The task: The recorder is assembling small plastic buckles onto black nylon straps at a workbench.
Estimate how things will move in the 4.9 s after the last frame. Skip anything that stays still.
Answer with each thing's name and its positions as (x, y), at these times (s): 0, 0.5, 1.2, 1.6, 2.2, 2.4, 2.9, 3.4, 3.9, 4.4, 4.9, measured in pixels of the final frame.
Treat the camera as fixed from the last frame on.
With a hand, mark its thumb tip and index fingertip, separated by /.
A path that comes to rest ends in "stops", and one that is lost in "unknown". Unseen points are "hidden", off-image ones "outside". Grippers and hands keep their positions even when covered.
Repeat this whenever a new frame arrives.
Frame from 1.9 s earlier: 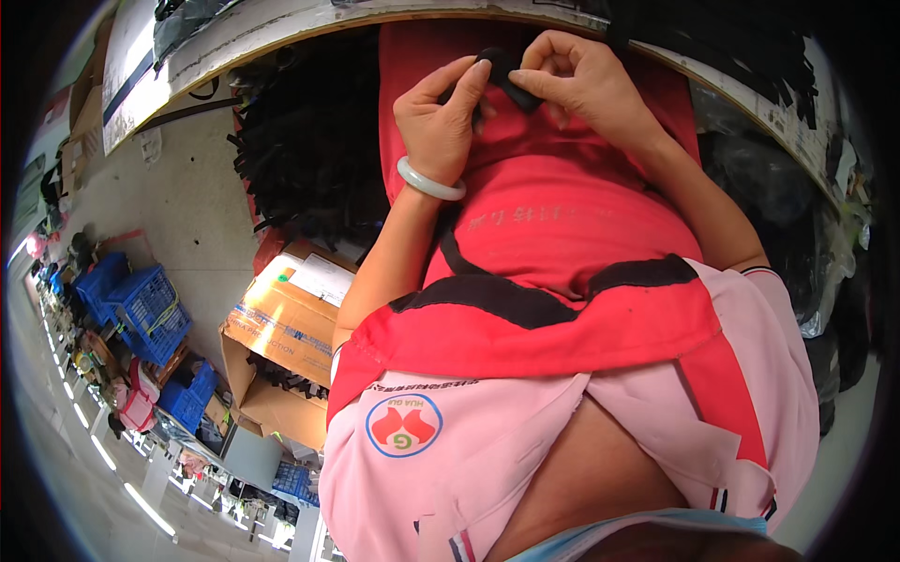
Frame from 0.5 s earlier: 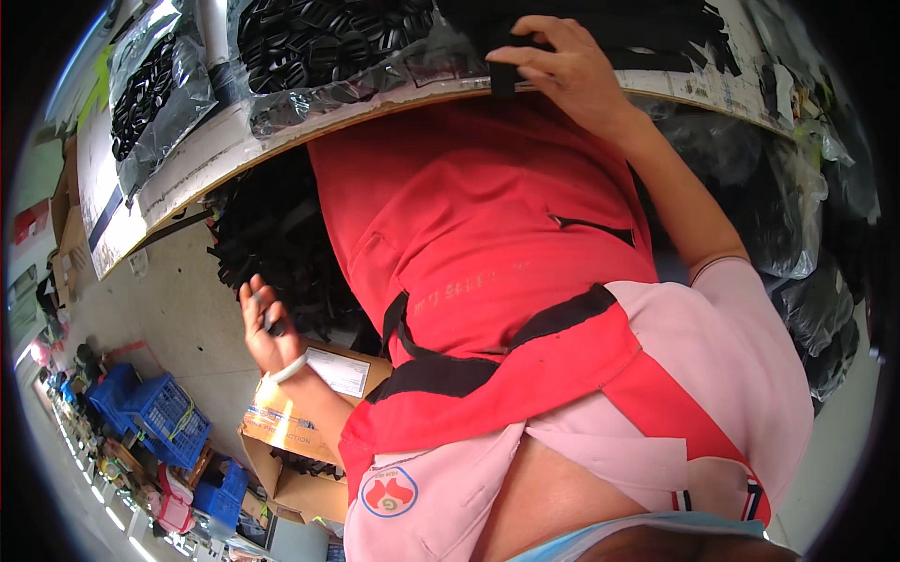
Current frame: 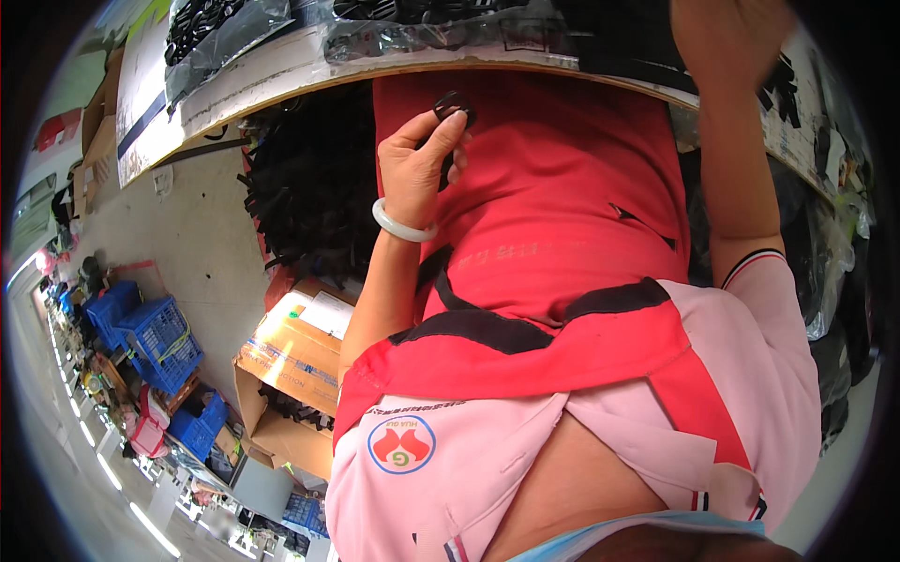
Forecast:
black nylon strap: (552, 94) (515, 145) (483, 117) (480, 128) (475, 133) (473, 115) hidden hidden hidden hidden hidden
black plastic buckle: (453, 108) (451, 111) (450, 106) (462, 111) (465, 116) (468, 135) hidden hidden hidden hidden hidden
black nylon strap: hidden hidden hidden hidden hidden hidden hidden (607, 65) (656, 108) (560, 152) (542, 140)
black plastic buckle: hidden hidden hidden hidden hidden hidden (273, 283) (449, 124) (491, 120) (487, 103) (490, 105)
left hand: (449, 122)/(456, 121) (457, 130)/(455, 119) (444, 111)/(455, 108) (462, 125)/(460, 112) (458, 132)/(456, 118) (453, 143)/(454, 128) (255, 261)/(256, 249) (459, 126)/(458, 108) (490, 127)/(501, 124) (492, 115)/(502, 109) (489, 123)/(493, 112)

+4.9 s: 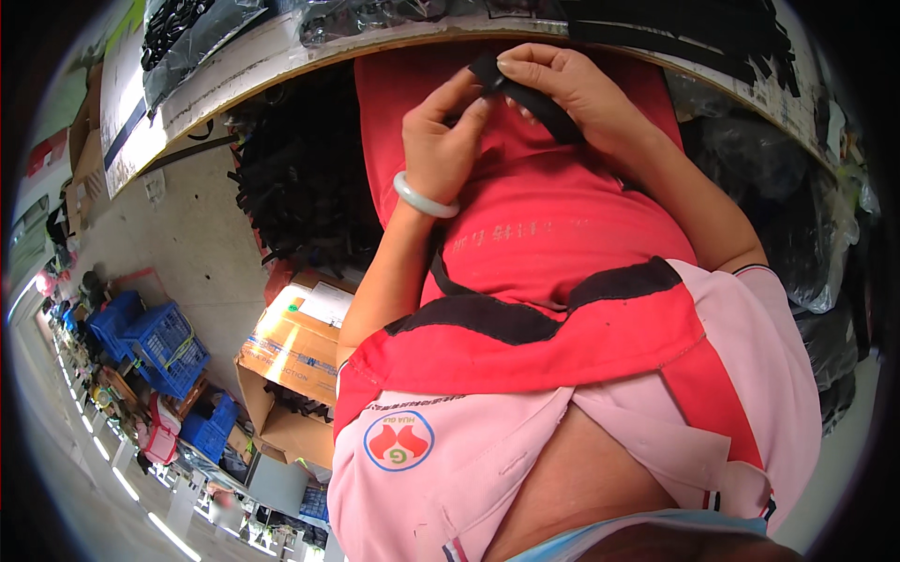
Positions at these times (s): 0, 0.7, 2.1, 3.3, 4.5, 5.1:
black nylon strap: (543, 108) (500, 106) (452, 133) hidden hidden hidden
black plastic buckle: (485, 73) (484, 78) (407, 180) hidden hidden hidden
black nylon strap: hidden hidden hidden (545, 138) (511, 107) (493, 107)
black plastic buckle: hidden hidden hidden (484, 102) (471, 79) (469, 81)
left hand: (485, 92)/(489, 80) (475, 89)/(475, 77) (379, 175)/(388, 165) (489, 113)/(486, 103) (455, 88)/(472, 78) (466, 94)/(461, 80)
right hand: (508, 65)/(493, 70) (508, 101)/(527, 111) (536, 68)/(536, 67) (515, 112)/(522, 119) (495, 93)/(491, 83) (495, 87)/(508, 104)

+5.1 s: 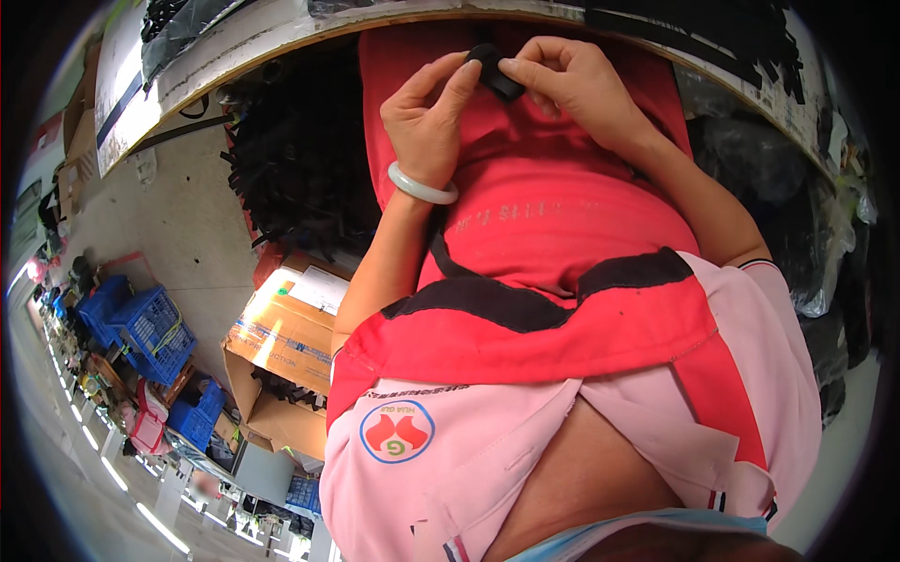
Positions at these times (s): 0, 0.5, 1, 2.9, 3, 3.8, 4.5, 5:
black nylon strap: (505, 86) (470, 87) hidden hidden hidden hidden hidden hidden
black plastic buckle: (482, 58) (451, 117) hidden hidden hidden hidden hidden hidden
handful of black plastic buckles: hidden hidden hidden (470, 61) (471, 69) (484, 112) (499, 98) (501, 100)
black plastic buckle: hidden hidden hidden hidden hidden (515, 67) (533, 39) (520, 44)
left hand: (479, 71)/(474, 57) (428, 126)/(432, 111) (316, 129)/(304, 112) (453, 23)/(482, 12) (449, 30)/(482, 22) (467, 62)/(506, 69) (482, 51)/(510, 53) (511, 60)/(518, 60)
right hand: (509, 66)/(520, 84) (498, 53)/(504, 70) (494, 99)/(497, 106) (514, 81)/(503, 65) (518, 85)/(505, 71) (531, 58)/(520, 69) (553, 41)/(538, 47) (539, 55)/(532, 58)

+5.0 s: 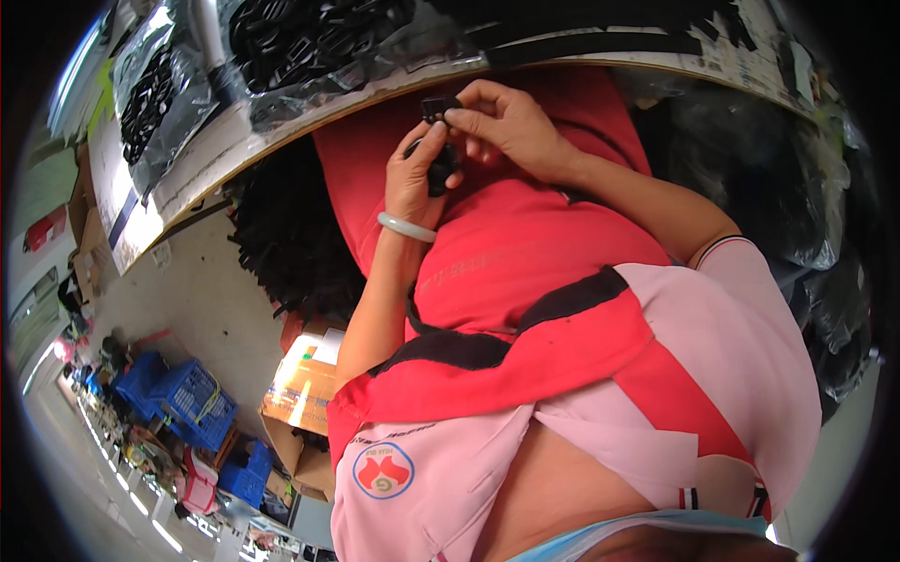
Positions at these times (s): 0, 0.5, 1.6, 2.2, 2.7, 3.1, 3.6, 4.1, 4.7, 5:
handful of black plastic buckles: (439, 166) (437, 161) (422, 149) (415, 146) (408, 152) (418, 148) (427, 160) (419, 162) (359, 219) (313, 278)
black plastic buckle: (439, 108) (461, 117) (454, 110) (442, 111) (440, 111) (435, 111) (446, 116) (432, 124) (400, 197) (339, 247)
black nylon strap: (584, 45) (551, 52) (516, 152) (502, 152) (489, 154) (484, 158) (488, 148) (455, 156) (403, 187) (326, 237)
left hand: (436, 125)/(445, 121) (449, 130)/(451, 121) (448, 127)/(447, 122) (442, 131)/(436, 122) (433, 129)/(427, 120) (441, 131)/(438, 123) (443, 139)/(442, 134) (424, 130)/(425, 123) (386, 202)/(389, 188) (331, 253)/(324, 245)
right hand: (455, 116)/(453, 118) (539, 62)/(529, 35) (491, 124)/(502, 138) (464, 111)/(458, 110) (454, 122)/(446, 108) (448, 125)/(441, 106) (453, 110)/(446, 114) (465, 141)/(489, 150) (419, 118)/(427, 127) (364, 260)/(379, 259)

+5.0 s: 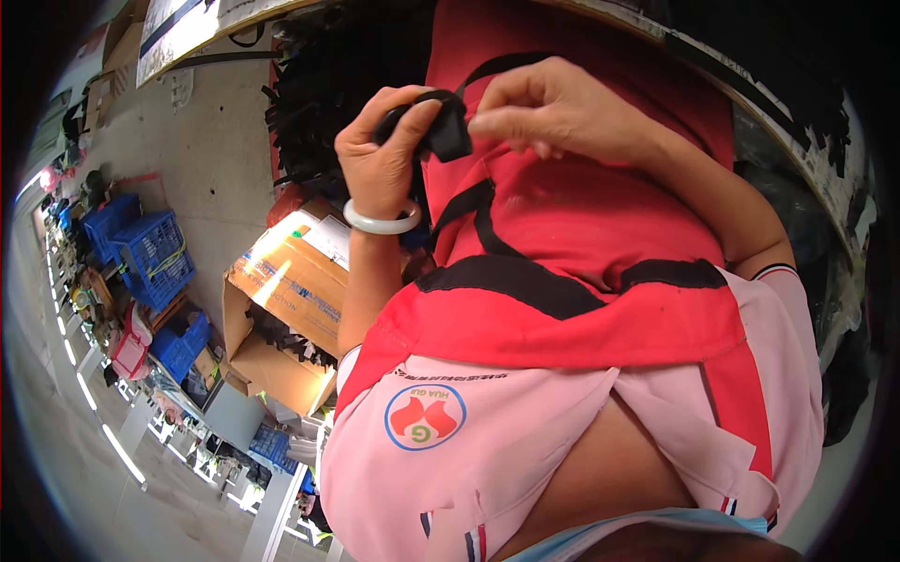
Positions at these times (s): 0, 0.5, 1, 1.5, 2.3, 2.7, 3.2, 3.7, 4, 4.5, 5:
handful of black plastic buckles: (397, 124) (414, 124) (350, 158) (445, 120) (551, 85) (553, 102) (561, 102) (580, 94) (575, 82) (558, 89) (561, 90)
black plastic buckle: (447, 104) (469, 108) (398, 136) hidden hidden hidden hidden hidden hidden hidden hidden
black nylon strap: (481, 70) (469, 136) (418, 87) hidden hidden hidden hidden hidden hidden hidden hidden
black nylon strap: (739, 83) (739, 83) (739, 83) (739, 83) (739, 83) (747, 90) (773, 97) (666, 111) (654, 95) (624, 101) (625, 95)
black plastic buckle: hidden hidden hidden hidden (580, 75) (591, 87) (589, 80) (600, 51) (602, 40) (600, 41) (590, 51)
left hand: (435, 105)/(430, 95) (453, 111)/(453, 100) (389, 141)/(387, 130) (472, 114)/(454, 66) (582, 85)/(581, 68) (583, 81)/(586, 82) (592, 76)/(591, 79) (598, 61)/(601, 58) (596, 58)/(597, 44) (581, 44)/(587, 54) (577, 50)/(584, 64)
right hand: (480, 127)/(490, 137) (478, 69)/(476, 77) (449, 46)/(452, 57) (470, 102)/(469, 97) (594, 72)/(579, 87) (680, 62)/(683, 39) (713, 49)/(717, 40) (640, 70)/(632, 78) (642, 53)/(628, 62) (615, 57)/(606, 55) (619, 70)/(624, 61)

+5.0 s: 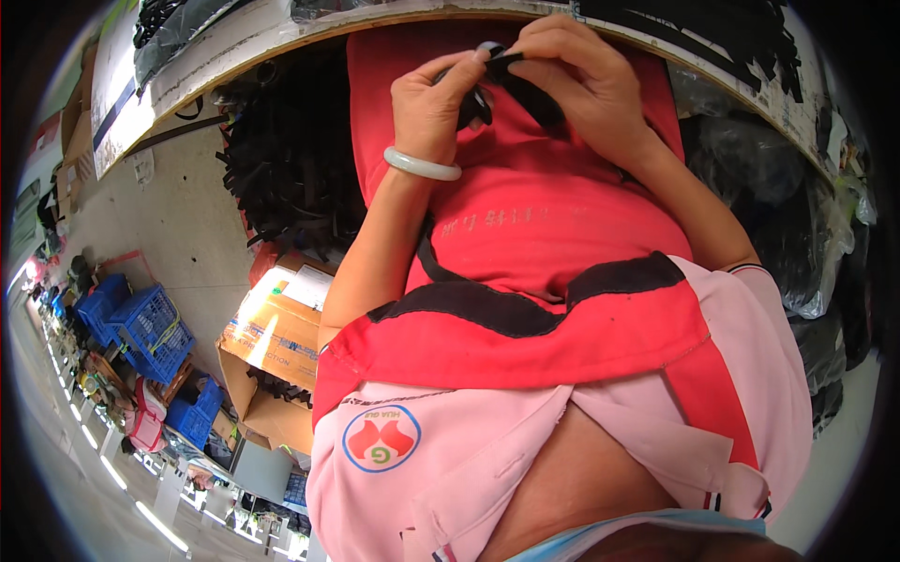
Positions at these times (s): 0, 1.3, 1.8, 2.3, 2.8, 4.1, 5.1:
handful of black plastic buckles: (471, 104) (328, 174) (416, 127) (456, 111) (466, 97) (456, 85) (415, 171)
black nylon strap: hidden hidden hidden (685, 53) (565, 95) (518, 85) hidden
black plastic buckle: hidden hidden (449, 98) (486, 67) (493, 49) (493, 53) hidden
left hand: (476, 59)/(489, 69) (298, 139)/(305, 130) (441, 105)/(444, 100) (470, 66)/(484, 70) (495, 67)/(500, 59) (487, 59)/(483, 52) (410, 119)/(415, 93)
right hand: (516, 68)/(518, 57) (404, 149)/(406, 141) (466, 96)/(467, 107) (614, 41)/(619, 26) (542, 57)/(530, 59) (527, 84)/(552, 103) (423, 142)/(416, 138)

